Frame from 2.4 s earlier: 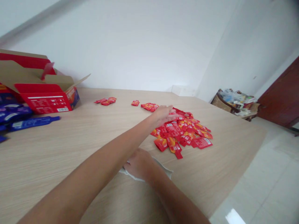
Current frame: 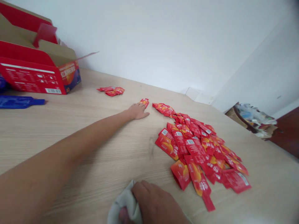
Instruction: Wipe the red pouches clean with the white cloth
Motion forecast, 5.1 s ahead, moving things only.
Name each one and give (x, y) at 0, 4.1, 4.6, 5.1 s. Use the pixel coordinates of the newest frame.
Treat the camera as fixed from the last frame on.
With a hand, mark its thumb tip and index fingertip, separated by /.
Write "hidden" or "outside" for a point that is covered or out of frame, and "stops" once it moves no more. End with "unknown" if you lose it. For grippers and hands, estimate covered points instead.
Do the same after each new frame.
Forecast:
white cloth: (124, 205) outside hidden (102, 188)
right hand: (123, 221)/(129, 203) outside unknown

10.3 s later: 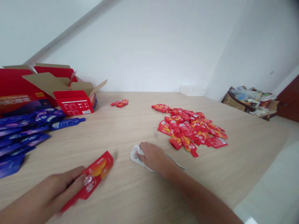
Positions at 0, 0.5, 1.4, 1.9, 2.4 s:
white cloth: (137, 156) (137, 157) (137, 159) (144, 152) (146, 154)

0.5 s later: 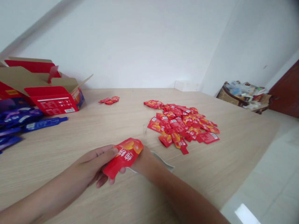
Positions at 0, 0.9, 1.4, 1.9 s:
white cloth: (122, 158) (122, 161) (129, 153) (132, 155)
left hand: (121, 149)/(118, 167) (157, 124)/(158, 124) (119, 135)/(123, 136) (148, 115)/(147, 110)

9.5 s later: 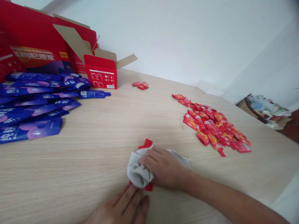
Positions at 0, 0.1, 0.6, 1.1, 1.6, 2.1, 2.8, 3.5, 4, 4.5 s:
white cloth: (140, 169) (143, 151) (143, 159) (168, 136) (170, 137) (170, 138) (170, 141) (172, 148) (163, 148) (161, 147)
red pouch: hidden hidden hidden (147, 165) (143, 173) (199, 122) hidden hidden hidden hidden
right hand: (144, 168)/(140, 164) (147, 154)/(143, 149) (145, 162)/(142, 157) (170, 133)/(170, 134) (172, 137)/(172, 136) unknown

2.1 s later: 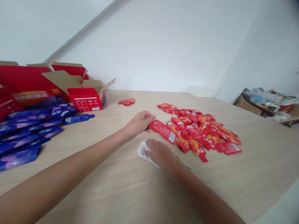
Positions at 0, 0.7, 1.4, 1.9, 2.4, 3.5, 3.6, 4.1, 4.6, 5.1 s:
white cloth: (145, 152) (144, 154) (144, 162) (140, 163) (141, 162) (149, 160) (149, 159) (150, 159) (138, 151) (112, 164)
red pouch: hidden hidden hidden (171, 107) (172, 108) (90, 199) (90, 201) (97, 183) (99, 184) (90, 193)
left hand: (159, 116)/(156, 121) (143, 134)/(144, 135) (155, 131)/(154, 127) (169, 117)/(169, 111) (172, 114)/(172, 110) (107, 160)/(103, 170) (109, 163)/(108, 172) outside/(96, 210) outside outside

